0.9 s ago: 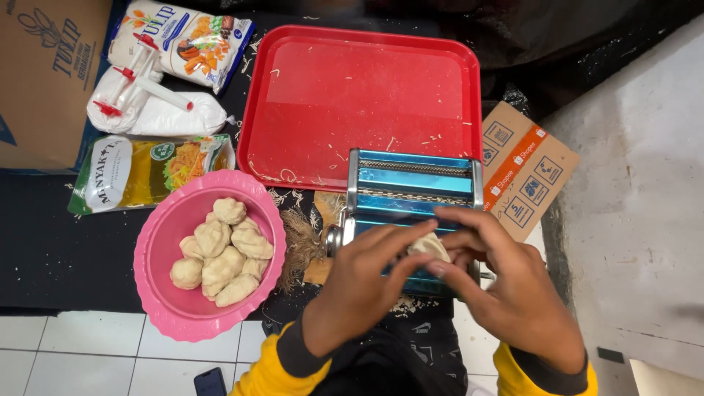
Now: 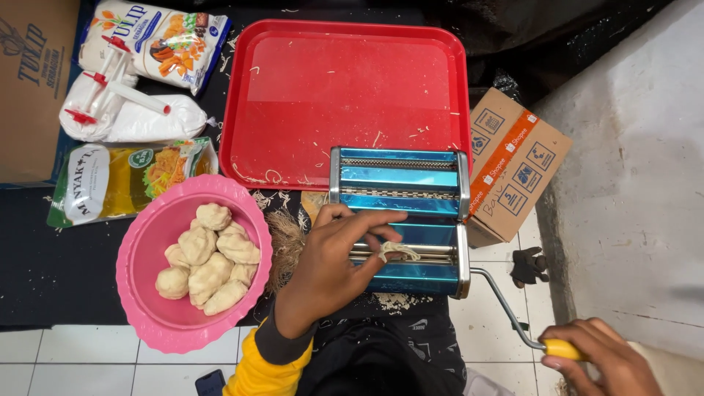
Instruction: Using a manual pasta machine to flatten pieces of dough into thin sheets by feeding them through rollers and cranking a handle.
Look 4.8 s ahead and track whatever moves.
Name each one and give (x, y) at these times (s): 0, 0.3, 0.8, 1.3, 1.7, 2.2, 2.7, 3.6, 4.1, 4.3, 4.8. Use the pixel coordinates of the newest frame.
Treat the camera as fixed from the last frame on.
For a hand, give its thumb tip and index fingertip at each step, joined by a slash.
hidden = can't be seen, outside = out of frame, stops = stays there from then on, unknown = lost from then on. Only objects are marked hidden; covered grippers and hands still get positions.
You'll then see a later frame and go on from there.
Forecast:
piece of pale dough: (398, 252) (389, 241) (389, 241) (389, 241) (389, 241) (389, 241) (398, 314) (407, 285) (407, 331) (413, 343) (409, 298)
pasta machine crank with yellow grip: (539, 344) (585, 288) (538, 348) (511, 314) (521, 210) (582, 315) (500, 279) (499, 285) stops
left hand: (389, 250)/(401, 215) (342, 212)/(313, 173) (344, 213)/(332, 184) (345, 214)/(333, 184) (348, 215)/(336, 185) (370, 315)/(366, 302) (409, 308)/(417, 312) (404, 327)/(436, 296) (418, 330)/(449, 314) (441, 354)/(446, 316) (386, 288)/(388, 276)
right hand: (545, 360)/(545, 341) (597, 294)/(592, 282) (552, 361)/(545, 343) (508, 316)/(525, 337) (524, 216)/(517, 207) (599, 330)/(583, 311) (499, 287)/(499, 300) (447, 209)/(432, 185) (454, 283)/(441, 245) (442, 305)/(443, 294) (454, 289)/(463, 242)

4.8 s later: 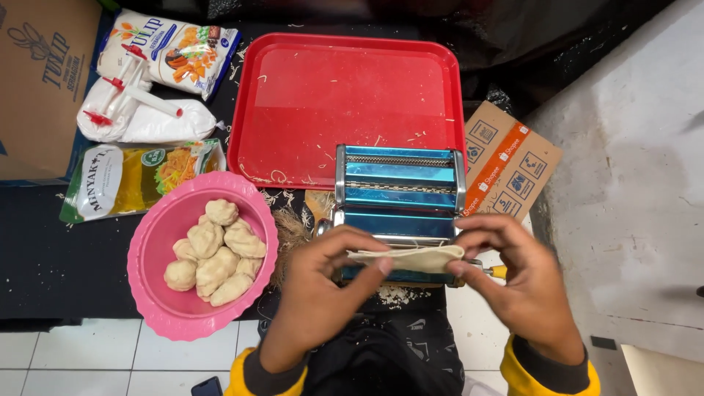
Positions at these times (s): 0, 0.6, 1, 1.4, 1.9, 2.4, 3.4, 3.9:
piece of pale dough: (409, 259) (413, 244) (412, 229) (412, 229) (400, 215) (400, 215) (400, 215) (390, 288)
pasta machine crank with yellow grip: (493, 271) (495, 275) (502, 291) (541, 339) (551, 213) (519, 329) (529, 205) (578, 260)
left hand: (387, 262)/(388, 251) (420, 240)/(435, 230) (422, 219)/(436, 207) (426, 220)/(440, 214) (361, 176)/(359, 152) (341, 200)/(341, 189) (392, 285)/(401, 298) (399, 296)/(388, 322)
right hand: (449, 269)/(457, 225) (490, 287)/(496, 260) (510, 300)/(505, 282) (552, 355)/(549, 337) (557, 219)/(552, 201) (532, 343)/(516, 325) (536, 212)/(531, 198) (600, 275)/(590, 248)

